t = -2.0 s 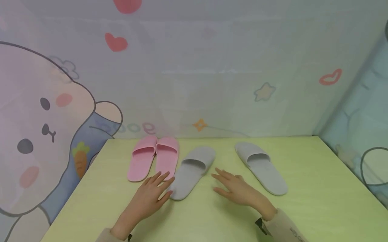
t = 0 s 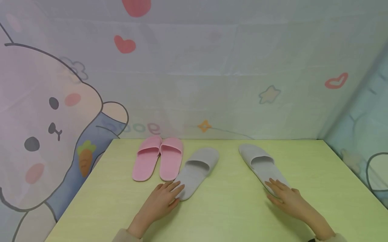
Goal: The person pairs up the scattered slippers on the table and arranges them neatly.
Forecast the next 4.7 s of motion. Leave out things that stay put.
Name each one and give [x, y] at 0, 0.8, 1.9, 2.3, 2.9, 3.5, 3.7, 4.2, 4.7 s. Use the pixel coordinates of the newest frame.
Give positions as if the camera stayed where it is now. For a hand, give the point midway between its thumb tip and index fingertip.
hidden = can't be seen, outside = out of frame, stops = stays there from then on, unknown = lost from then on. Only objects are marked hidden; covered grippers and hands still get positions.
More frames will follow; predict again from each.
left hand: [181, 188] [182, 193] [182, 194] [183, 196] [185, 198] [187, 200] stops
right hand: [260, 185] [264, 189] [265, 187] [264, 188] [262, 193] [259, 196] stops

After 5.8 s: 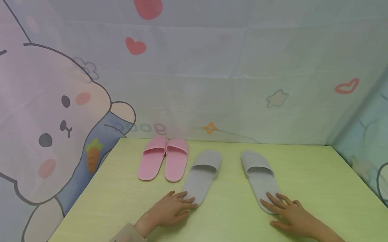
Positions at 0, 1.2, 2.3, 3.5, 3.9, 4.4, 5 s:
gray slipper: [261, 180] [255, 181] [251, 181] [244, 181] [243, 182] stops
left hand: [192, 203] [198, 205] [201, 206] stops
right hand: [259, 206] [254, 207] [248, 209] [241, 210] stops

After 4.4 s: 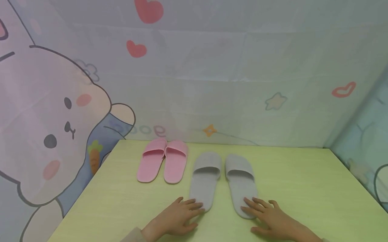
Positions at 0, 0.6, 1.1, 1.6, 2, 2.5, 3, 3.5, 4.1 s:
gray slipper: [242, 184] [239, 184] [237, 184] [236, 183] [235, 181] [233, 180] [232, 178] [231, 177] [230, 175]
left hand: [200, 211] [202, 210] [203, 210] [204, 210] [204, 209] [204, 206] stops
right hand: [241, 211] [239, 212] [236, 211] [235, 210] [233, 209] [232, 206] [230, 203] [229, 202] [228, 200]

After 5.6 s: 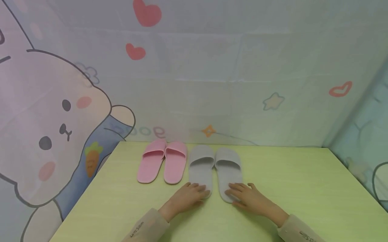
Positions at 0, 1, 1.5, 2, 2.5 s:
left hand: [204, 193] [203, 187] stops
right hand: [226, 193] [225, 188] [224, 186] stops

